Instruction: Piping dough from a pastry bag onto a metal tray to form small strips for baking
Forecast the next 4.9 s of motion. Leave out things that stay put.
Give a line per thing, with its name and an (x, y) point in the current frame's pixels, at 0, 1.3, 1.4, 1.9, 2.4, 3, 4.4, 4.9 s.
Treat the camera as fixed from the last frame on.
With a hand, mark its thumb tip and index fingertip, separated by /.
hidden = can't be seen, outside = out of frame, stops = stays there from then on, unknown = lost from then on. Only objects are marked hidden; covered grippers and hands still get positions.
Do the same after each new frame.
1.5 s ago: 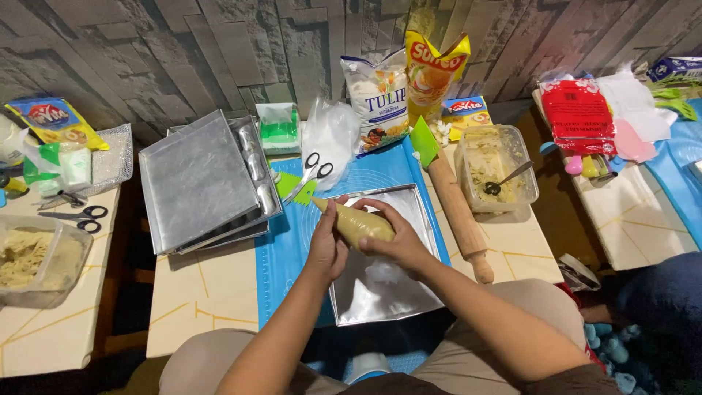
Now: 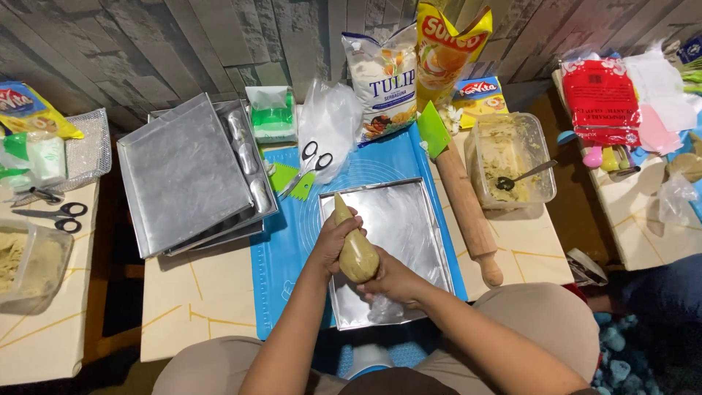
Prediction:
dough-filled plastic piping bag: (356, 255) (352, 226) (355, 227) (358, 239) (363, 249) (352, 251) stops
left hand: (361, 217)/(354, 212) (322, 211)/(321, 216) (317, 209)/(312, 215) (328, 207)/(324, 206) (358, 215)/(357, 219) (348, 222)/(352, 226) stops
right hand: (357, 288)/(360, 250) (377, 236)/(370, 217) (383, 233)/(385, 200) (376, 256)/(397, 258) (362, 276)/(387, 269) (350, 277)/(368, 274) (346, 269)/(364, 274) (347, 267)/(363, 271)

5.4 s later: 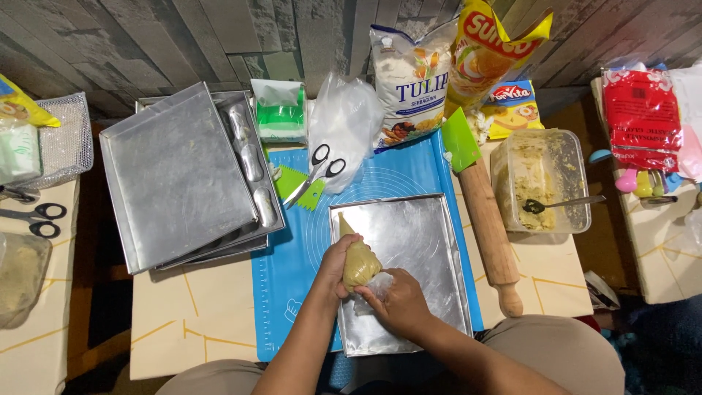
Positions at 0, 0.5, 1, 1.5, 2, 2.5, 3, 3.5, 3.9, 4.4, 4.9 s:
dough-filled plastic piping bag: (359, 264) (359, 266) (359, 268) (360, 270) (361, 272) (360, 274) (361, 275) stops
left hand: (355, 237)/(362, 241) (353, 239)/(360, 243) (352, 240)/(360, 246) (352, 243)/(361, 250) (352, 247)/(360, 252) (352, 249)/(359, 254) (353, 249)/(358, 256) (352, 252)/(358, 259) stops
right hand: (358, 290)/(370, 292) (359, 292)/(372, 292) (359, 293)/(373, 294) (360, 295)/(375, 295) (360, 298)/(380, 305) (360, 298)/(380, 303) (362, 299)/(379, 303) stops

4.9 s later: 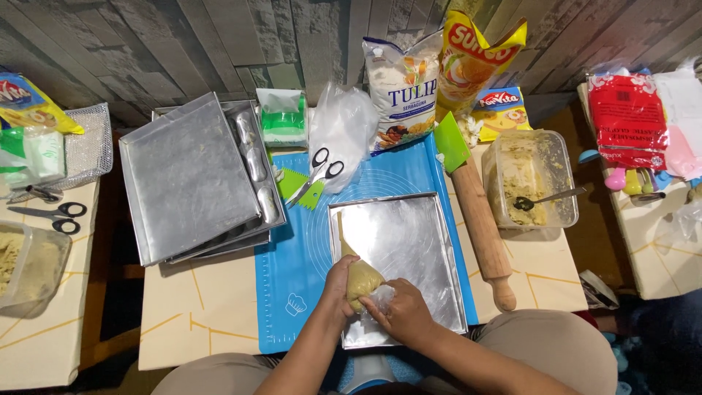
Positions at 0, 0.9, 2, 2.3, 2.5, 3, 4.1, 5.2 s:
dough-filled plastic piping bag: (363, 280) (364, 300) (360, 308) (358, 307) (358, 308) (358, 306) (358, 307) (360, 312)
left hand: (353, 258)/(359, 266) (355, 272)/(366, 276) (351, 274)/(361, 282) (350, 274)/(360, 282) (350, 274)/(360, 282) (350, 275)/(361, 282) (351, 277)/(361, 286) (352, 282)/(362, 293)
right hand: (364, 301)/(380, 305) (366, 329)/(379, 335) (361, 338)/(376, 345) (359, 338)/(379, 346) (359, 338)/(374, 342) (360, 336)/(380, 346) (359, 336)/(377, 346) (362, 340)/(380, 352)

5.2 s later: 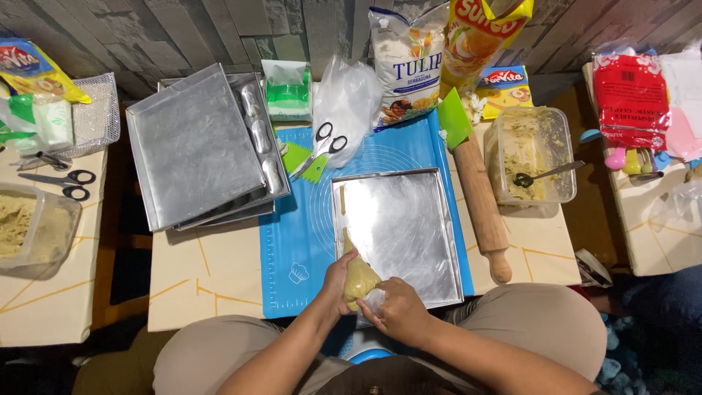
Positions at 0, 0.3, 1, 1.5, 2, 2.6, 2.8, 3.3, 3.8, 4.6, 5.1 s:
dough-filled plastic piping bag: (360, 279) (360, 279) (361, 282) (362, 286) (361, 289) (361, 291) (362, 291) (362, 290) (362, 291) (308, 243) (281, 244)
left hand: (352, 251)/(362, 263) (353, 253)/(360, 264) (352, 259)/(359, 263) (353, 261)/(360, 271) (352, 264)/(360, 270) (352, 268)/(360, 275) (352, 269)/(359, 276) (352, 268)/(362, 275) (353, 269)/(365, 277) (275, 213)/(293, 216) (241, 216)/(253, 214)
right hand: (362, 302)/(378, 314) (362, 303)/(378, 313) (364, 306)/(376, 313) (365, 307)/(377, 316) (365, 309)/(375, 316) (365, 313)/(376, 319) (365, 313)/(378, 319) (364, 310)/(375, 317) (365, 313)/(374, 318) (358, 327)/(343, 284) (381, 293)/(387, 290)

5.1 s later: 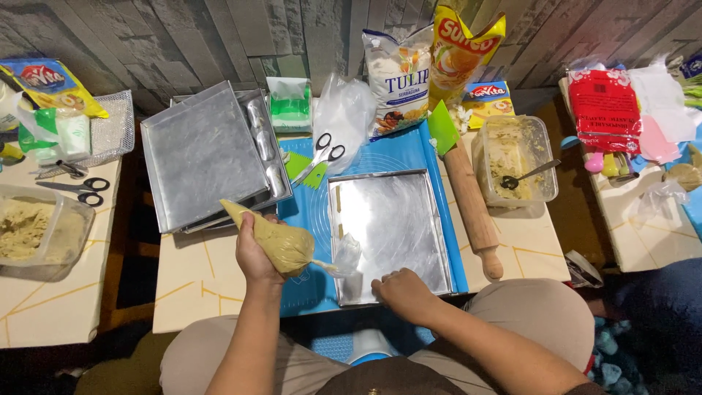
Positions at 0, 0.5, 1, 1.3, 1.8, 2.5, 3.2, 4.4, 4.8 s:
dough-filled plastic piping bag: (282, 244) (286, 243) (283, 241) (296, 243) (350, 257) (341, 247) (354, 252) (363, 276) (359, 271)
shiny square metal baking tray: (389, 235) (385, 219) (397, 212) (387, 200) stops
left hand: (245, 217)/(256, 215) (253, 215)/(264, 216) (250, 213)/(260, 216) (266, 216)/(278, 215) (330, 226)/(346, 233) (313, 220)/(325, 219) (326, 225)/(335, 231) (365, 247)/(368, 252) (353, 239)/(359, 251)
right hand: (379, 293)/(385, 290) (376, 284)/(373, 279) (372, 287)/(371, 281) (376, 267)/(373, 263) (355, 307)/(368, 247) (378, 291)/(361, 297) (360, 275)/(377, 266) (362, 310)/(378, 302) (357, 301)/(373, 293)

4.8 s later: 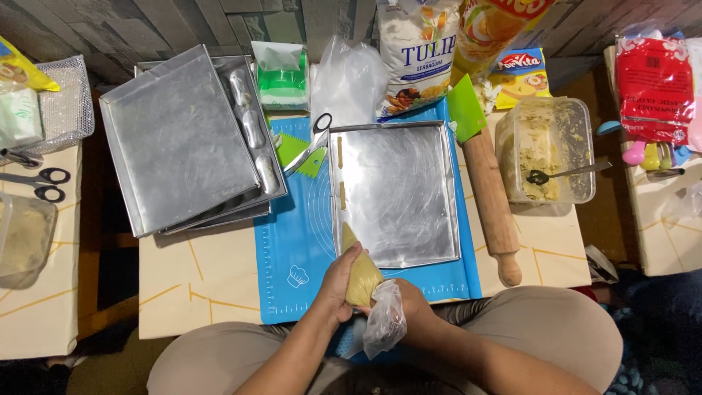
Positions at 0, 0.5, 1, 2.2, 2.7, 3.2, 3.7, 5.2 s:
dough-filled plastic piping bag: (363, 278) (361, 276) (361, 277) (361, 280) (361, 282) (361, 284) (362, 286) (366, 296)
left hand: (358, 245)/(364, 254) (357, 247)/(363, 256) (356, 249)/(359, 258) (355, 253)/(358, 264) (355, 256)/(359, 266) (354, 257)/(358, 268) (354, 261)/(358, 269) (355, 271)/(364, 278)

